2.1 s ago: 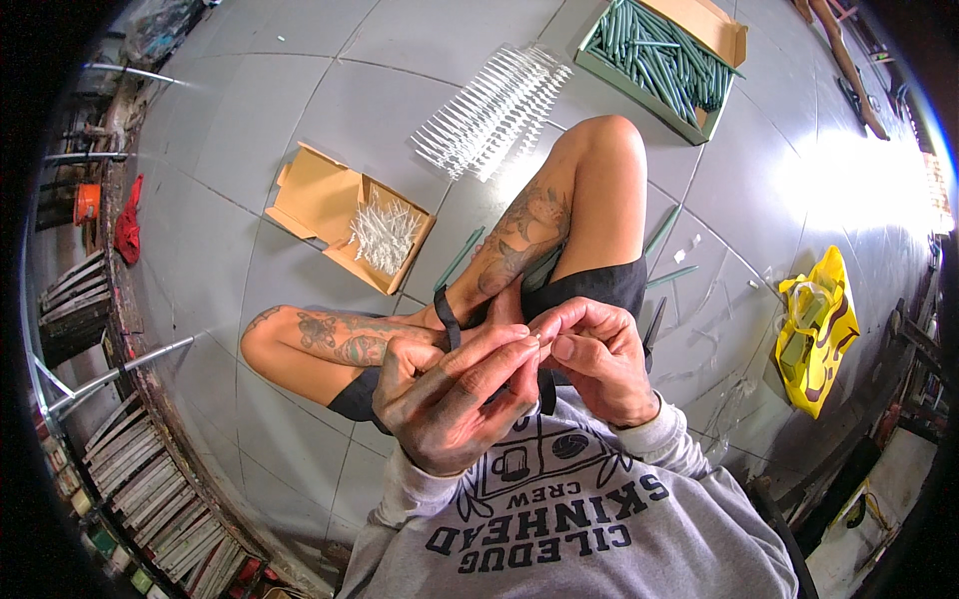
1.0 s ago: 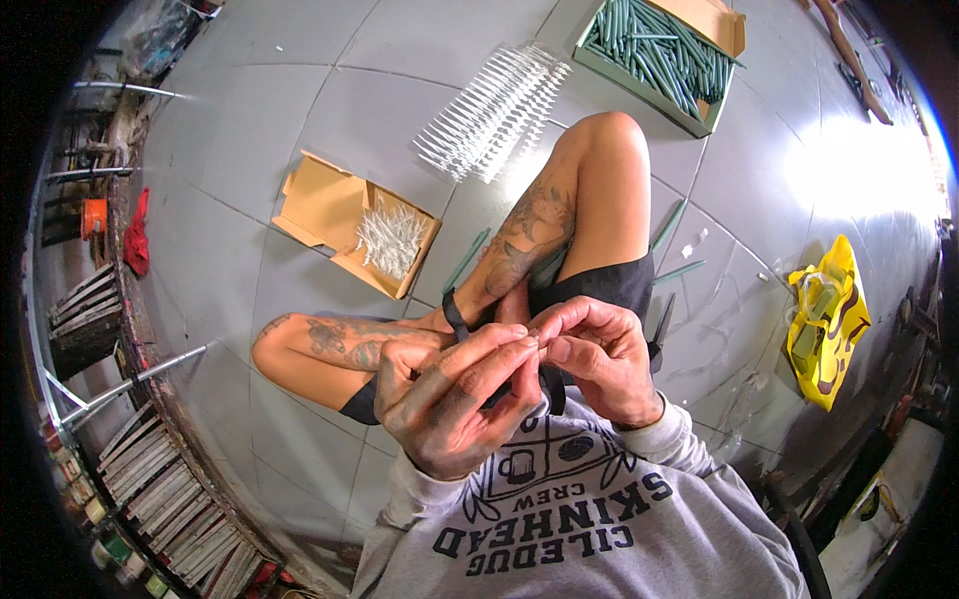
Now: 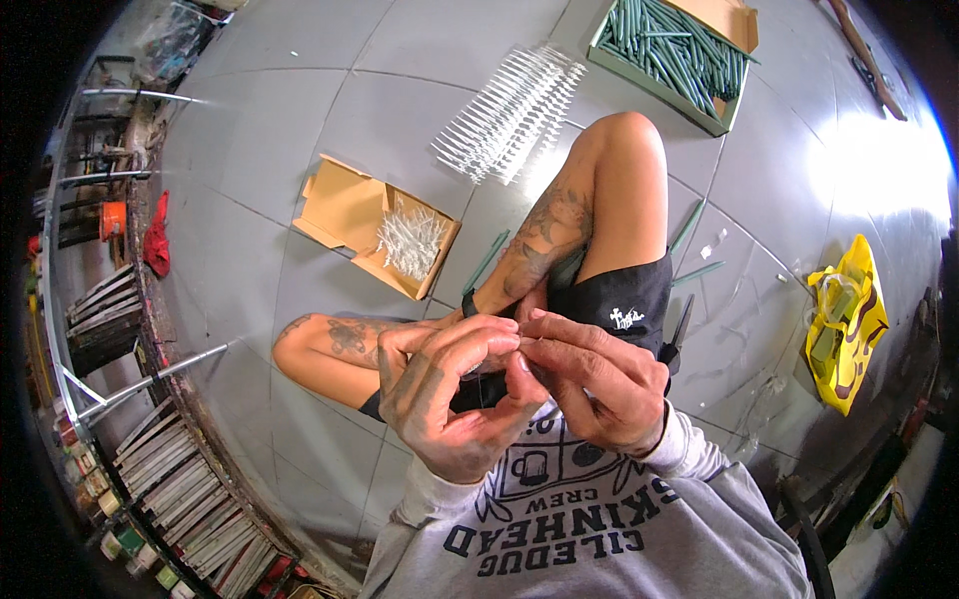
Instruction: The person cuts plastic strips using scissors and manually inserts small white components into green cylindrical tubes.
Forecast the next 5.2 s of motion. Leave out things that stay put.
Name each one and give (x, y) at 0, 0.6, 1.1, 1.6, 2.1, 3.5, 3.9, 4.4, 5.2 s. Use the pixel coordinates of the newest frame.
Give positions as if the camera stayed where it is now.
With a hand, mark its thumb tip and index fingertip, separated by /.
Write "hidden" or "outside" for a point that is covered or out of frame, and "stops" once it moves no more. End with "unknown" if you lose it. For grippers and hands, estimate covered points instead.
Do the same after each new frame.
clear plastic strip with white print: hidden hidden hidden hidden hidden (504, 334) (497, 336) (471, 311) (455, 303)
translucent backing strip: hidden hidden hidden hidden hidden hidden (510, 329) (511, 304) (520, 291)
left hand: (516, 355)/(505, 337) (502, 346)/(488, 333) (497, 346)/(485, 327) (503, 347)/(489, 327) (506, 347)/(494, 330) (500, 345)/(489, 334) (485, 348)/(481, 330) (430, 325)/(441, 288) (395, 320)/(409, 298)
right hand: (548, 359)/(535, 338) (507, 363)/(511, 338) (507, 349)/(518, 323) (515, 352)/(518, 325) (526, 350)/(520, 328) (523, 350)/(519, 332) (531, 333)/(526, 316) (551, 287)/(542, 294) (569, 275)/(557, 285)

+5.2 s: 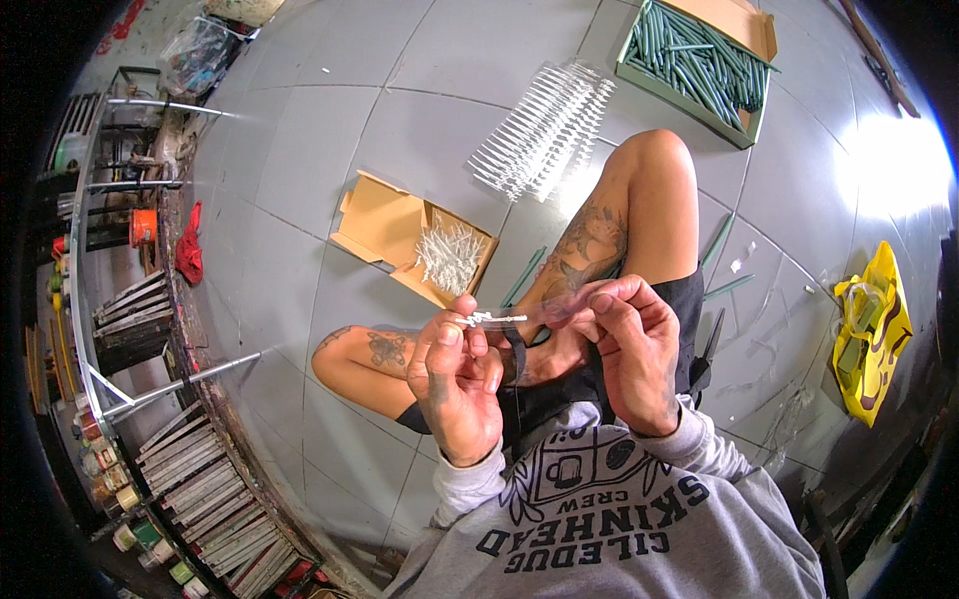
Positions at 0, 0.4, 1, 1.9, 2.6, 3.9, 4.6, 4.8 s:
clear plastic strip with white print: (499, 319) (485, 314) (469, 315) (444, 317) (439, 304) hidden hidden hidden
left hand: (441, 334)/(454, 314) (418, 332)/(434, 310) (392, 335)/(415, 320) (362, 340)/(375, 321) (411, 329)/(415, 307) (444, 333)/(434, 324) (452, 331)/(445, 323) (452, 339)/(446, 331)
right hand: (607, 293)/(595, 302) (612, 287)/(603, 297) (624, 282)/(614, 289) (638, 282)/(630, 284) (755, 269)/(768, 253) (507, 293)/(499, 285) stops

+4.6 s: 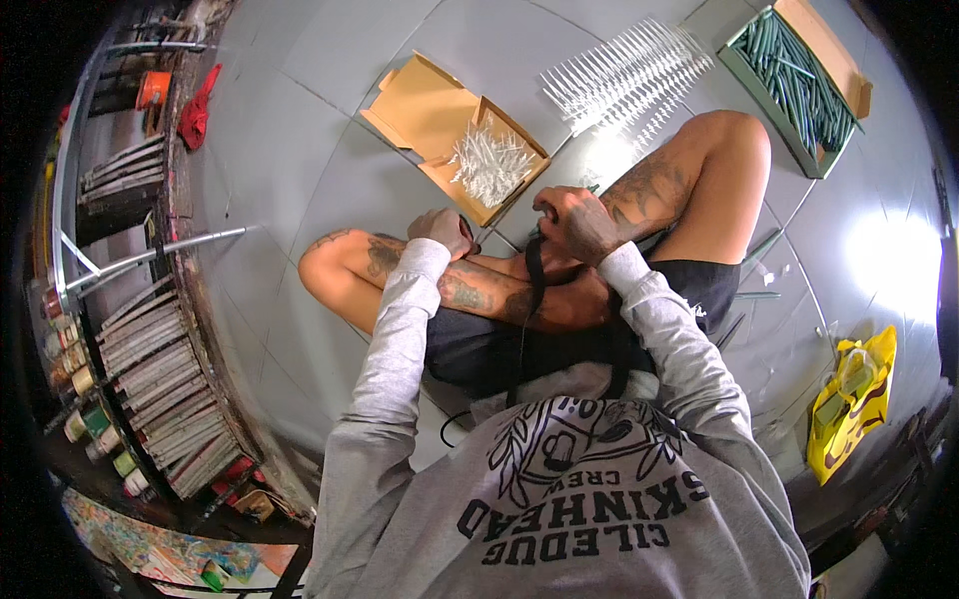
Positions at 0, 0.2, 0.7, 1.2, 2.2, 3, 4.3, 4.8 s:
clear plastic strip with white print: hidden hidden (473, 253) (496, 305) (499, 324) (501, 332) (667, 298) (650, 288)
green cylindrical tube: (570, 208) (570, 208) (570, 208) (570, 208) (570, 208) (570, 208) (619, 202) (650, 206)
left hand: (466, 243)/(460, 234) (465, 252)/(460, 242) (436, 304)/(439, 291) (441, 358)/(442, 335) (438, 388)/(438, 364) (426, 388)/(427, 367) (611, 235)/(600, 225) (634, 230)/(631, 221)
right hand: (549, 219)/(545, 206) (548, 220)/(544, 206) (536, 252)/(531, 228) (570, 260)/(514, 277) (560, 317)/(540, 255) (568, 315)/(556, 281) (737, 318)/(732, 304) (692, 300)/(686, 287)

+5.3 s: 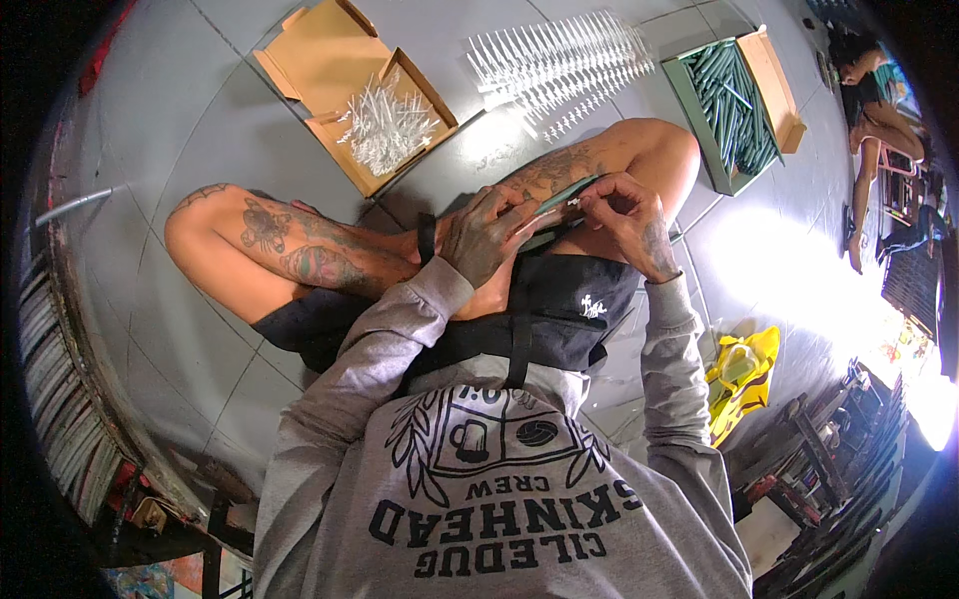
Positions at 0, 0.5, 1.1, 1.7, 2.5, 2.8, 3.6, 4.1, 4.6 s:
clear plastic strip with white print: (554, 214) (560, 212) (555, 211) (553, 219) (539, 235) (542, 228) (541, 212) stops
green cylindrical tube: (560, 196) (562, 197) (547, 205) (550, 202) (554, 204) (543, 208) stops
left hand: (533, 229)/(542, 207) (532, 229)/(538, 210) (531, 226)/(533, 197) (530, 226)/(526, 194) (521, 233)/(521, 208) (518, 233)/(512, 199) (520, 231)/(515, 204) (521, 231)/(515, 207) (521, 232)/(512, 215)
right hand: (591, 203)/(588, 200) (597, 201)/(595, 201) (590, 186)/(588, 189) (590, 209)/(587, 208) (575, 241)/(569, 240) (576, 214)/(568, 211) (582, 193)/(580, 197) stops

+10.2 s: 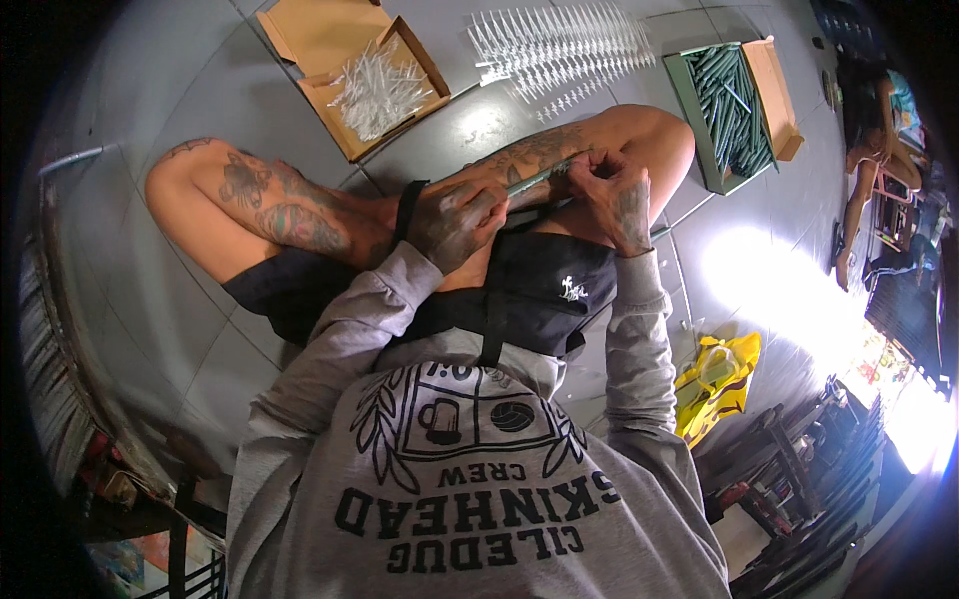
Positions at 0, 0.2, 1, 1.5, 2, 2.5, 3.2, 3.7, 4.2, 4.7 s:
clear plastic strip with white print: (536, 180) (535, 180) (529, 183) (529, 185) (529, 187) (526, 190) (523, 192) (512, 197) stops
green cylindrical tube: (536, 178) (536, 177) (528, 180) (528, 182) (527, 182) (524, 185) (521, 189) (510, 192) stops
left hand: (504, 208)/(498, 200) (503, 207)/(498, 201) (492, 213)/(495, 209) (499, 213)/(498, 200) (500, 214)/(498, 200) (499, 212)/(496, 199) (497, 207)/(490, 197) (500, 203)/(485, 181) (501, 206)/(491, 184) (501, 208)/(496, 175)
right hand: (578, 162)/(579, 167) (576, 161)/(577, 170) (569, 159)/(578, 176) (558, 167)/(568, 179) (553, 165)/(562, 177) (546, 168)/(549, 171) (545, 179)/(528, 170) (528, 187)/(514, 175) (526, 186)/(512, 172) (528, 186)/(513, 180)

